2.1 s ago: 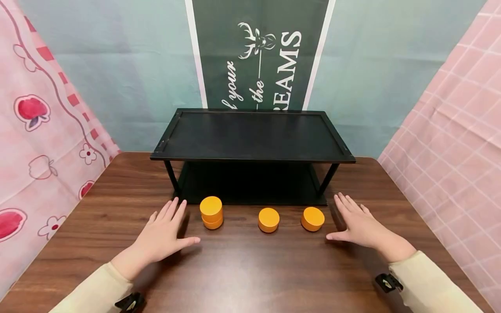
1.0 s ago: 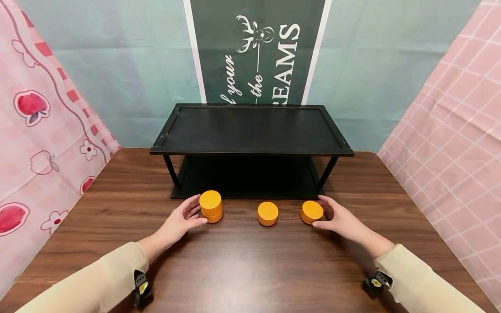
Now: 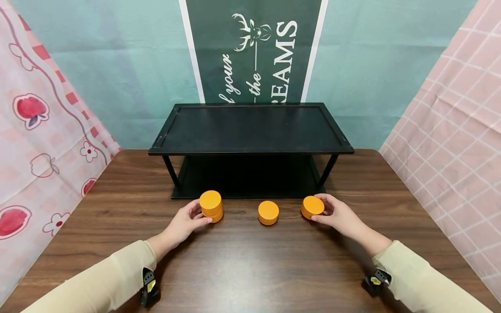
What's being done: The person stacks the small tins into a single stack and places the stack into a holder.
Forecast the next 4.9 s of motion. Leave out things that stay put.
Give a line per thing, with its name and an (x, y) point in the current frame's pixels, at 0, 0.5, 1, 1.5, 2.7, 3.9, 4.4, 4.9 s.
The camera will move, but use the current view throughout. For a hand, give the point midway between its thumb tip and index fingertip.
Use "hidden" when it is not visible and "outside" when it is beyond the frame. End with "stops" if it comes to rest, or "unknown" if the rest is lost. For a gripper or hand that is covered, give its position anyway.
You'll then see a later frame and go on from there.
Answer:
small round orange tin: (312, 207) (314, 201) (317, 193) (318, 188) (303, 188) (274, 185) (265, 185) (259, 186)
right hand: (320, 209) (321, 202) (323, 194) (324, 189) (309, 188) (280, 186) (270, 186) (265, 187)

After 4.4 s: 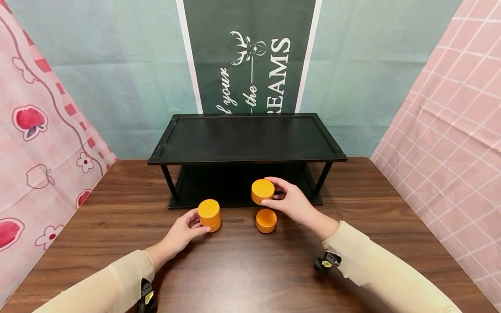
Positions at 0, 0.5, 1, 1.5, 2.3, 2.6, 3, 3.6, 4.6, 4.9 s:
small round orange tin: (263, 191) (257, 192) (248, 193) (237, 196) (225, 197) (222, 198) (214, 200) (210, 203) stops
right hand: (268, 192) (262, 193) (253, 194) (241, 196) (230, 198) (226, 198) (218, 199) (213, 201) stops

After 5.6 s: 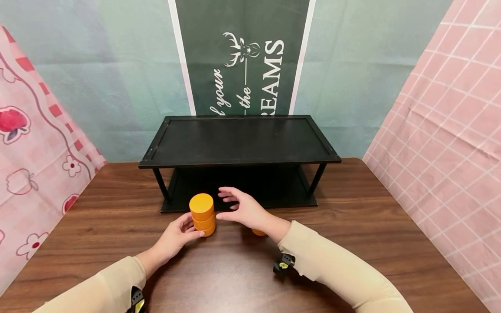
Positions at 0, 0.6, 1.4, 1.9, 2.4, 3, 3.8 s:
small round orange tin: (258, 233) (258, 233) (258, 233) (258, 233) (260, 222) (261, 212) (264, 204)
right hand: (221, 204) (243, 201) (265, 208) (267, 219) (266, 223) (266, 213) (269, 202)

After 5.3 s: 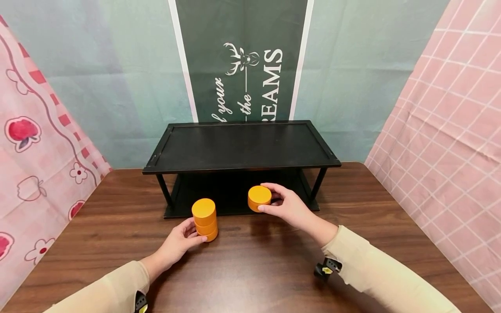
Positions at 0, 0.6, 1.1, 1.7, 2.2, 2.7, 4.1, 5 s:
small round orange tin: (260, 198) (259, 197) (256, 195) (251, 193) (246, 191) (238, 193) (228, 196) (214, 197)
right hand: (265, 198) (265, 197) (262, 195) (256, 192) (252, 191) (243, 192) (232, 194) (217, 196)

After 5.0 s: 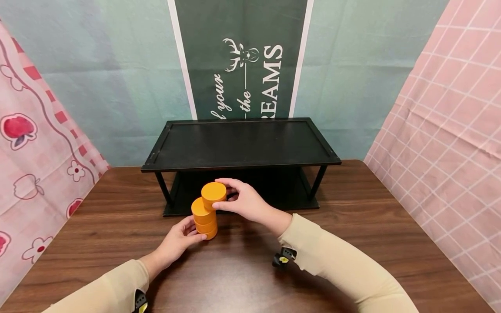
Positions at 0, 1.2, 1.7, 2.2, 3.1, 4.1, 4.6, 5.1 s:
pair of stacked orange tins: (206, 230) (206, 229) (206, 230) (206, 229) (207, 229) (223, 227) (233, 225) (240, 224)
small round orange tin: (202, 212) (202, 212) (202, 212) (204, 218) (205, 218) (224, 216) (234, 216) (241, 215)
small round orange tin: (214, 196) (203, 198) (202, 198) (203, 199) (203, 199) (222, 196) (234, 194) (242, 192)
left hand: (208, 228) (208, 228) (208, 228) (208, 228) (210, 229) (225, 225) (235, 224) (242, 222)
right hand: (217, 194) (206, 198) (207, 199) (214, 219) (211, 230) (227, 228) (237, 227) (244, 225)

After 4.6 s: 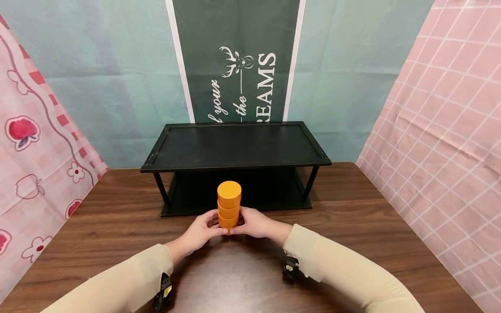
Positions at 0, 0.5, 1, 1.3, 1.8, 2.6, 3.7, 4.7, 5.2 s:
pair of stacked orange tins: (229, 223) (235, 223) (239, 218) (240, 217) (242, 212) (243, 199) (246, 163) (244, 148) hidden
small round orange tin: (229, 212) (236, 210) (240, 206) (241, 204) (243, 197) (243, 182) (246, 141) (245, 126) hidden
small round orange tin: (229, 194) (237, 192) (242, 187) (244, 185) (245, 176) (245, 159) (249, 117) (247, 104) hidden
left hand: (231, 222) (237, 220) (241, 216) (243, 215) (245, 209) (246, 196) (248, 161) (246, 147) unknown
right hand: (233, 225) (239, 224) (243, 219) (245, 218) (247, 212) (249, 199) (253, 164) (252, 149) unknown

